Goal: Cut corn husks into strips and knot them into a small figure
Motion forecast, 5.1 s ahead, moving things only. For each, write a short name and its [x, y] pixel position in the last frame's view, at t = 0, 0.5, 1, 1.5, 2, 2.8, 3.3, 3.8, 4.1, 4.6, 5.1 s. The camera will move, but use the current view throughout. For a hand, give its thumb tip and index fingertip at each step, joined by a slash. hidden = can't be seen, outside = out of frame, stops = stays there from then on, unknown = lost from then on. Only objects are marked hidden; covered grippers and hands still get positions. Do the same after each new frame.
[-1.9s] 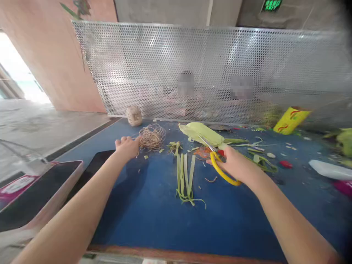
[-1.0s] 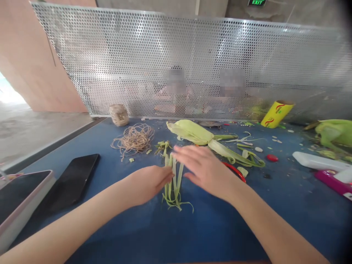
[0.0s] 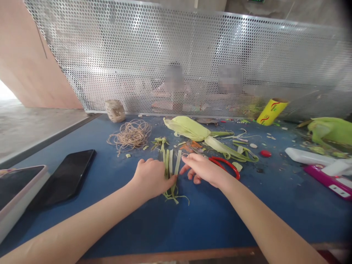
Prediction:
bunch of green corn husk strips: [172, 172] [175, 169] [172, 166] [178, 177] [175, 178] [173, 176] [181, 155] [181, 148] [182, 151] [173, 161] [173, 163]
left hand: [176, 175]/[162, 181] [183, 173]/[167, 178] [173, 169]/[168, 175] [180, 177]/[175, 184] [179, 166]/[180, 182] [183, 172]/[184, 179] [173, 163]/[169, 175] [162, 152]/[152, 165] [160, 152]/[152, 164] [166, 162]/[160, 178] [159, 170]/[163, 176]
right hand: [181, 158]/[185, 166] [191, 146]/[198, 150] [188, 149]/[198, 152] [184, 147]/[185, 147] [177, 151]/[175, 152] [181, 148]/[189, 153] [198, 135]/[204, 140] [202, 134]/[209, 139] [221, 125]/[215, 139] [176, 160]/[170, 146] [175, 168]/[170, 161]

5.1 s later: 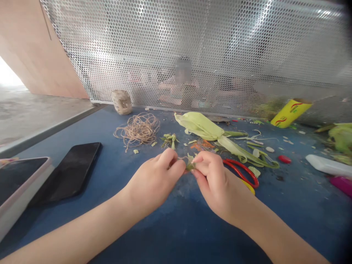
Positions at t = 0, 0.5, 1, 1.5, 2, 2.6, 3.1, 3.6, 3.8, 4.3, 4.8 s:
bunch of green corn husk strips: [189, 164] [187, 158] [185, 156] [187, 157] [190, 156] [199, 160] [200, 159] [198, 160] [198, 160] [200, 159] [204, 154]
short piece of twine: hidden hidden [185, 171] [187, 172] [182, 170] [187, 186] [189, 185] [191, 184] [184, 191] [186, 166] [190, 157]
left hand: [175, 172]/[178, 178] [172, 171]/[180, 178] [178, 164]/[174, 179] [174, 167]/[180, 173] [184, 160]/[183, 179] [195, 167]/[187, 184] [188, 168]/[187, 185] [192, 181]/[190, 159] [188, 185]/[196, 181] [182, 167]/[183, 168] [186, 176]/[192, 181]
right hand: [196, 172]/[191, 163] [195, 181]/[193, 180] [182, 175]/[189, 179] [187, 179]/[178, 176] [188, 166]/[183, 172] [192, 165]/[187, 166] [188, 172]/[184, 172] [188, 167]/[184, 168] [188, 168]/[181, 165] [188, 167]/[182, 166] [201, 154]/[199, 156]

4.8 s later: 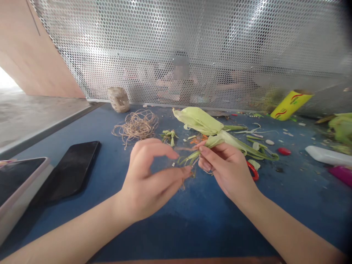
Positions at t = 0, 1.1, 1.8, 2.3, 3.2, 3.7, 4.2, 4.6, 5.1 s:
bunch of green corn husk strips: [202, 148] [203, 153] [204, 155] [202, 156] [206, 157] [208, 156] [210, 155] [210, 157] [208, 158]
short piece of twine: [188, 152] [183, 160] [182, 157] [182, 161] [180, 158] [181, 170] [188, 164] [189, 177] [188, 164]
left hand: [185, 171]/[190, 176] [186, 157]/[179, 143] [192, 166]/[185, 150] [184, 162]/[181, 149] [188, 167]/[185, 145] [190, 170]/[187, 145] [188, 166]/[186, 138] [188, 167]/[187, 139] [189, 165]/[183, 144]
right hand: [200, 148]/[198, 150] [190, 162]/[186, 160] [192, 163]/[189, 161] [189, 168]/[184, 161] [193, 166]/[188, 162] [195, 166]/[190, 162] [196, 164]/[191, 160] [195, 166]/[189, 163] [194, 170]/[186, 164]

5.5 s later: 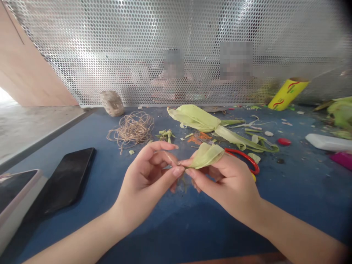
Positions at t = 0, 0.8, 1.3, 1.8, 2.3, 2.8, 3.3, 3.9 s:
bunch of green corn husk strips: [201, 158] [201, 164] [199, 164] [197, 163] [195, 162] [189, 162] [194, 159] [197, 157]
short piece of twine: [181, 166] [172, 186] [185, 184] [189, 179] [185, 180] [180, 172] [182, 169] [184, 169]
left hand: [182, 167]/[176, 149] [188, 181]/[172, 134] [189, 184]/[169, 128] [190, 186]/[171, 149] [187, 191]/[181, 155] [174, 173]/[182, 167] [171, 171]/[179, 164] [185, 175]/[190, 170]
right hand: [186, 171]/[180, 167] [187, 177]/[175, 177] [184, 182]/[177, 180] [184, 181]/[181, 177] [187, 179]/[185, 176] [179, 177]/[182, 177] [184, 169]/[183, 168] [187, 167]/[183, 166]

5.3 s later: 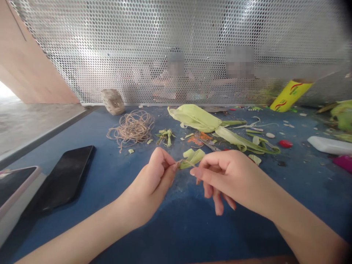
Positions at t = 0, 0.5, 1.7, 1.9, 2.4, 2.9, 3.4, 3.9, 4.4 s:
bunch of green corn husk strips: [190, 159] [185, 162] [183, 178] [185, 185] [183, 190] [185, 178] [197, 178] [195, 178] [199, 182]
short piece of twine: [180, 162] [184, 170] [176, 179] [176, 189] [171, 177] [167, 166] [178, 161] [181, 161] [185, 162]
left hand: [176, 165]/[172, 172] [178, 169]/[175, 177] [179, 174]/[172, 177] [178, 178]/[169, 179] [176, 164]/[168, 170] [172, 158]/[166, 167] [166, 160]/[168, 163] [174, 171]/[179, 166] [174, 193]/[189, 190]
right hand: [190, 175]/[197, 186] [191, 171]/[193, 179] [178, 208]/[190, 209] [178, 220]/[189, 222] [178, 230]/[188, 240] [186, 195]/[185, 196] [185, 161]/[186, 159] [178, 179]/[178, 177] [182, 167]/[181, 166]

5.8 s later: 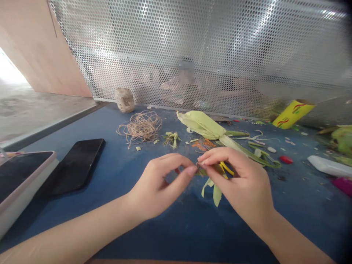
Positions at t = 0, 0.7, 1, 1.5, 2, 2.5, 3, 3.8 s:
bunch of green corn husk strips: [210, 177] [207, 172] [198, 163] [193, 168] [192, 178] [196, 174] [199, 173] [209, 181]
short piece of twine: [198, 165] [192, 163] [189, 163] [187, 158] [199, 174] [212, 182] [187, 159] [194, 159]
left hand: [192, 168]/[196, 176] [190, 162]/[188, 145] [183, 154]/[179, 139] [176, 155]/[186, 151] [176, 160]/[186, 160] [185, 172]/[198, 174] [182, 196]/[196, 205] [177, 164]/[193, 168]
right hand: [206, 164]/[208, 169] [205, 164]/[204, 169] [205, 169]/[205, 178] [203, 170]/[191, 162] [196, 176]/[196, 183] [197, 162]/[193, 159] [191, 169]/[184, 168] [192, 161]/[191, 148]

